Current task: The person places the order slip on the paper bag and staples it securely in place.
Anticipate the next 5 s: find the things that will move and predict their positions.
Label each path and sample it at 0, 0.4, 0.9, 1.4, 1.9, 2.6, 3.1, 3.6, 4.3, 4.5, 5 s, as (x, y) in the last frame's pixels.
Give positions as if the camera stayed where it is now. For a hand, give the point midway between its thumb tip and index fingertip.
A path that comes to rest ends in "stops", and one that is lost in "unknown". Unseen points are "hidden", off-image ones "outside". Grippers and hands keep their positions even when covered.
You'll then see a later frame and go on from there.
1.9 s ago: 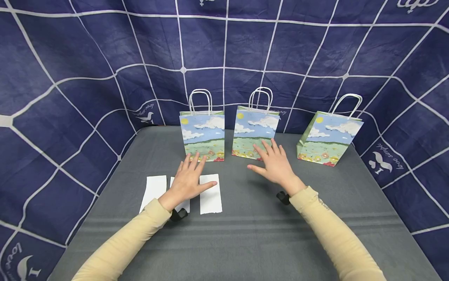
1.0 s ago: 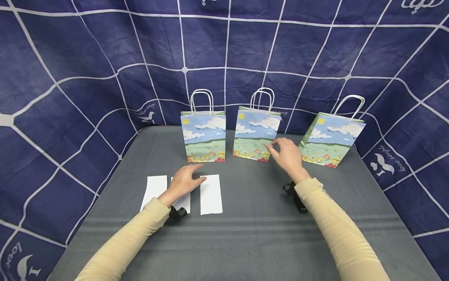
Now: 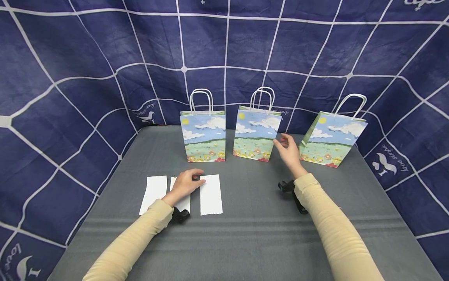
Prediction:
landscape-print paper gift bag: (256, 135) (256, 135) (256, 135) (257, 136) (258, 137) (260, 146) (253, 152) (246, 160) (237, 173) (236, 176) (235, 184)
white paper order slip: (211, 194) (211, 194) (211, 194) (211, 194) (215, 192) (223, 188) (225, 183) (230, 178) (233, 176) (234, 178) (231, 183)
left hand: (201, 177) (201, 178) (200, 180) (201, 177) (205, 175) (211, 174) (214, 173) (218, 168) (220, 166) (219, 166) (221, 169)
right hand: (278, 136) (276, 136) (274, 137) (273, 138) (276, 141) (278, 150) (273, 156) (266, 164) (260, 176) (259, 179) (258, 187)

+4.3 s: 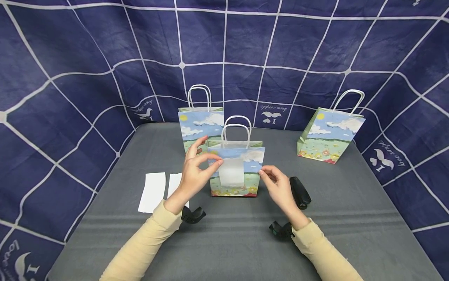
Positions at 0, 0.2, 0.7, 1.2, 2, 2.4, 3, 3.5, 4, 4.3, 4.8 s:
landscape-print paper gift bag: (236, 169) (234, 172) (234, 181) stops
right hand: (259, 172) (258, 175) (256, 183) (258, 166) (244, 160) (244, 160) (244, 160) (243, 160) (244, 160) (244, 160) (266, 157)

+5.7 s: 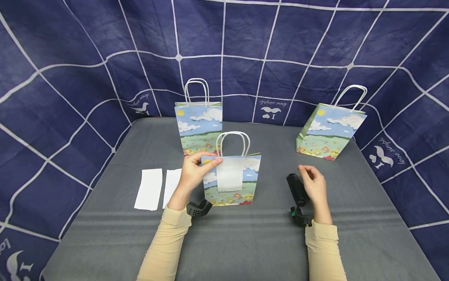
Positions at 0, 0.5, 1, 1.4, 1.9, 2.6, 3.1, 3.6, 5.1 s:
black stapler: (297, 190) (297, 190) (297, 189) (298, 191) (299, 184) (290, 170) (282, 159) (270, 150) (236, 147)
right hand: (300, 168) (299, 173) (295, 174) (293, 174) (295, 170) (293, 154) (281, 142) (261, 134) (226, 130)

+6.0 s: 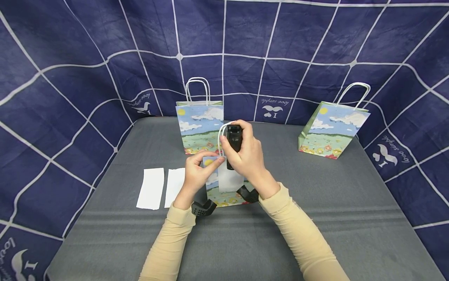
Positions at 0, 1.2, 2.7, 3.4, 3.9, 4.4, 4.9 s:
right hand: (226, 130) (225, 131) (227, 132) (245, 142) (248, 146) (240, 158) (238, 165)

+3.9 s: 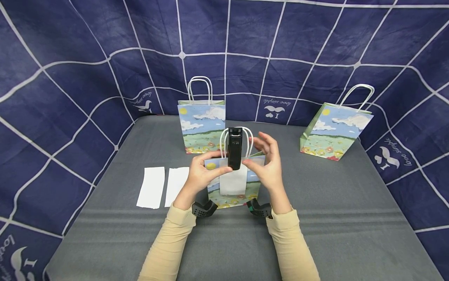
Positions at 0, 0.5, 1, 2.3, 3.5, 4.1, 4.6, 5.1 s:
right hand: (251, 147) (242, 158) (240, 166) (240, 165) (240, 166) (238, 166) (238, 165) (245, 162)

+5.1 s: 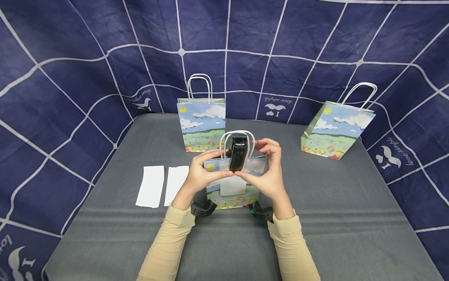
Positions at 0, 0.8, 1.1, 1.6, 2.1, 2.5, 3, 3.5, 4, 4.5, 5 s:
landscape-print paper gift bag: (234, 183) (235, 184) (236, 184) (233, 179) (221, 164) (204, 156) (170, 149) (152, 138) (144, 130) (140, 127) (140, 127)
white paper order slip: (233, 180) (234, 180) (235, 179) (232, 173) (220, 159) (203, 151) (166, 144) (148, 132) (140, 124) (136, 121) (136, 121)
black stapler: (239, 154) (242, 157) (253, 152) (266, 146) (272, 140) (269, 141) (263, 147) (255, 157) (255, 160) (254, 166) (253, 167)
left hand: (225, 164) (225, 166) (214, 166) (208, 157) (195, 146) (172, 140) (131, 133) (110, 123) (105, 115) stops
right hand: (245, 163) (243, 163) (247, 161) (260, 156) (272, 146) (279, 142) (269, 148) (261, 156) (260, 159) (257, 163) (257, 164)

